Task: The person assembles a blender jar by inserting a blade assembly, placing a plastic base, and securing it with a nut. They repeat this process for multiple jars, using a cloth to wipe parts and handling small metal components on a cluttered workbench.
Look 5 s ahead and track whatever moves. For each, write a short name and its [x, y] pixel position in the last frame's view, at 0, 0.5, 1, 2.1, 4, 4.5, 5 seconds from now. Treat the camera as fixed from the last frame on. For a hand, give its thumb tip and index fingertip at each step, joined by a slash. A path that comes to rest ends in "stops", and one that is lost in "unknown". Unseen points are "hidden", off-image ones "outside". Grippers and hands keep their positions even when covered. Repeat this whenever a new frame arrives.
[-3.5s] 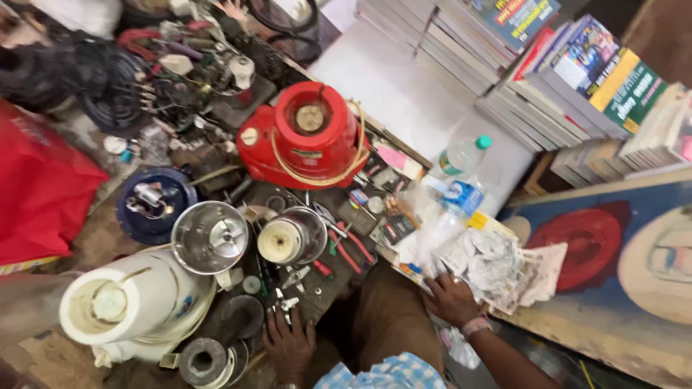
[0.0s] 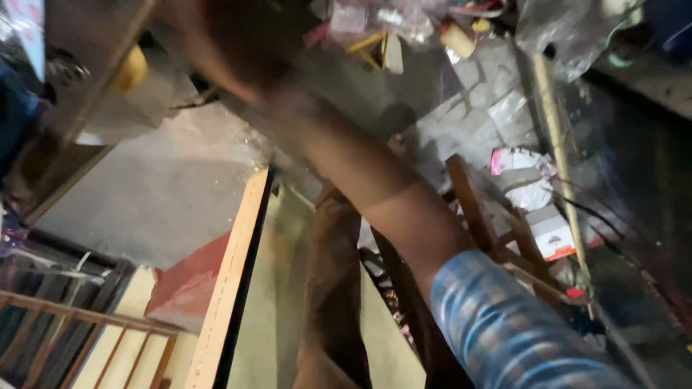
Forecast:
small oil bottle with red nozzle: [457, 41] [446, 35] [392, 209] hidden hidden hidden hidden
right hand: [213, 50]/[196, 16] [435, 53]/[432, 30] [376, 200]/[379, 182] [501, 320]/[502, 299] [596, 246]/[586, 197] outside/[608, 356] unknown

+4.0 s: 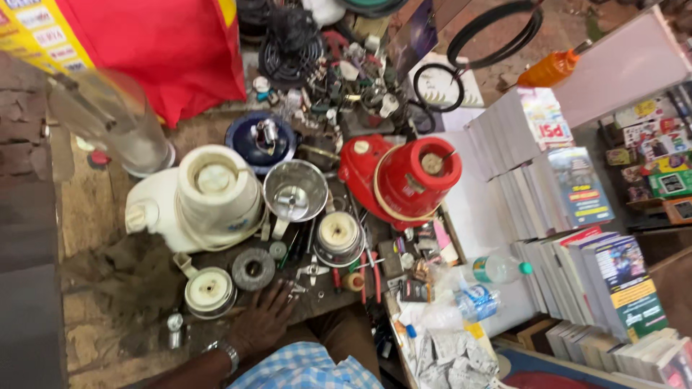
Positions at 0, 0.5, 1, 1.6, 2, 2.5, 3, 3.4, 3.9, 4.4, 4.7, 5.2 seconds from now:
small oil bottle with red nozzle: [355, 281] [355, 281] [355, 281] [355, 281] [355, 281] [346, 272] [337, 264] [348, 279] [335, 295] [334, 294] [333, 297] [340, 305]
steel blade assembly with shaft: [313, 270] [313, 270] [313, 270] [286, 272] [302, 279] [303, 267] [295, 269] [303, 273] [310, 263] stops
left hand: [286, 324]/[296, 296] [283, 301]/[277, 272] [279, 294]/[266, 262] [271, 298]/[266, 276] [294, 290]/[289, 268] [298, 274]/[297, 259] [290, 272]/[286, 256] [296, 275]/[292, 259] [306, 265]/[302, 248] stops
right hand: [356, 387]/[356, 375] [347, 375]/[343, 358] [337, 368]/[338, 358] [295, 271]/[292, 264] [311, 271]/[308, 264] [351, 273]/[356, 263] [335, 270]/[350, 253] [365, 268]/[359, 252] [350, 263]/[343, 249] [348, 258]/[342, 245] [349, 258]/[343, 246] [357, 262]/[351, 248]

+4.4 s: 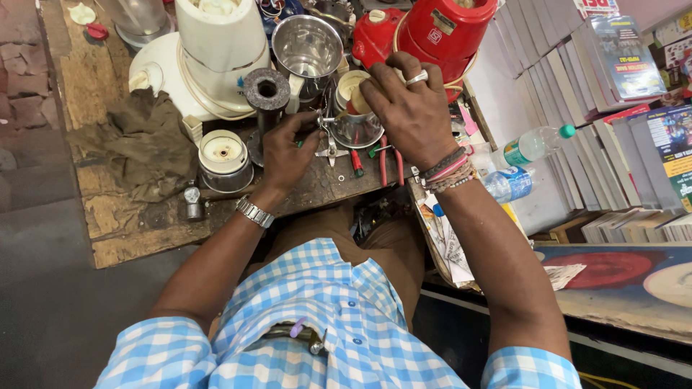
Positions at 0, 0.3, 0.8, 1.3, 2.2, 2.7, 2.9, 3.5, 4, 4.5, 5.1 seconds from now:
small oil bottle with red nozzle: [359, 102] [358, 101] [367, 98] [373, 96] [384, 148] [373, 152] [373, 152] [373, 152] hidden hidden hidden
steel blade assembly with shaft: [325, 121] [328, 121] [329, 120] [330, 118] [318, 124] [318, 124] [322, 120] [389, 88] [390, 130] hidden hidden
steel blender jar with cream base: [355, 112] [355, 112] [355, 112] [355, 112] [355, 112] [355, 112] [351, 107] [406, 91] [371, 128] [351, 135] [340, 154]
left hand: [323, 134]/[316, 114] [323, 134]/[318, 114] [325, 133]/[318, 113] [326, 131]/[319, 111] [315, 136]/[310, 118] [314, 137]/[308, 119] [319, 131]/[312, 114] [373, 105]/[374, 82] [374, 136]/[378, 128] [366, 149]/[367, 143] [340, 158]/[341, 141]
right hand: [370, 99]/[364, 79] [372, 100]/[365, 80] [381, 99]/[373, 79] [385, 99]/[377, 80] [370, 160]/[387, 141] [385, 130]/[397, 105] [341, 109]/[362, 59] [442, 113]/[423, 98] [409, 130]/[387, 117] [398, 135]/[381, 125] [387, 141]/[378, 123]

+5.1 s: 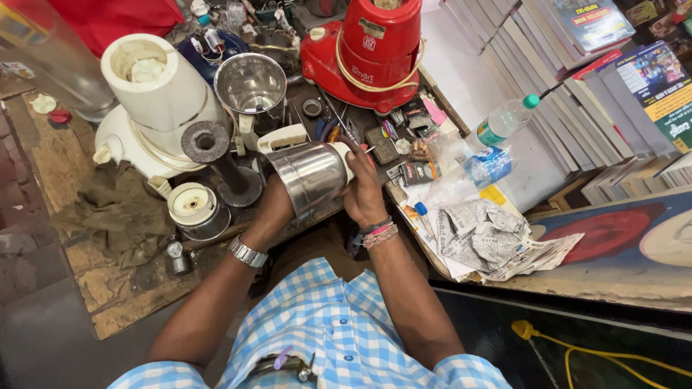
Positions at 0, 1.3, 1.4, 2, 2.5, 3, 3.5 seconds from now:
small oil bottle with red nozzle: hidden [325, 168] [326, 167] [364, 116] stops
right hand: [350, 154]/[341, 138] [330, 181]/[329, 156] [331, 177]/[332, 151] [373, 133]/[377, 118] [341, 185]/[341, 179] [336, 175]/[333, 170] [319, 188]/[317, 180]

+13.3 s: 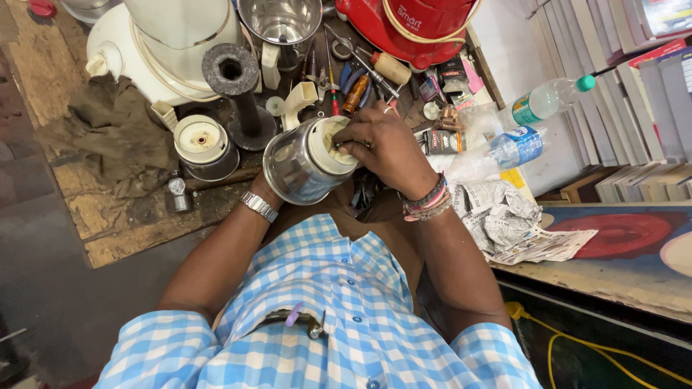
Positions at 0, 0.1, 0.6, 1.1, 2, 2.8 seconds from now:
steel blender jar with cream base: [309, 160] [311, 160] [311, 160] [264, 205] [267, 204] hidden
round grey plastic coupler: [276, 106] [276, 106] [276, 106] [276, 106] [306, 137] [319, 121]
left hand: [318, 151]/[327, 125] [318, 159]/[326, 124] [308, 138]/[313, 121] [274, 194]/[283, 172] [264, 196]/[269, 177] unknown
right hand: [345, 153]/[339, 139] [347, 155]/[339, 141] [388, 110]/[385, 97] [340, 131]/[338, 119] [319, 144]/[312, 134] [329, 133]/[328, 110]

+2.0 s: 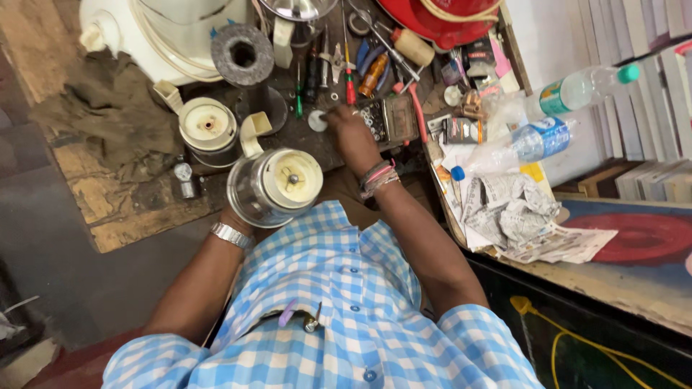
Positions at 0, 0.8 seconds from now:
round grey plastic coupler: [318, 121] [335, 109]
right hand: [330, 127]/[323, 116] [344, 119]/[343, 94]

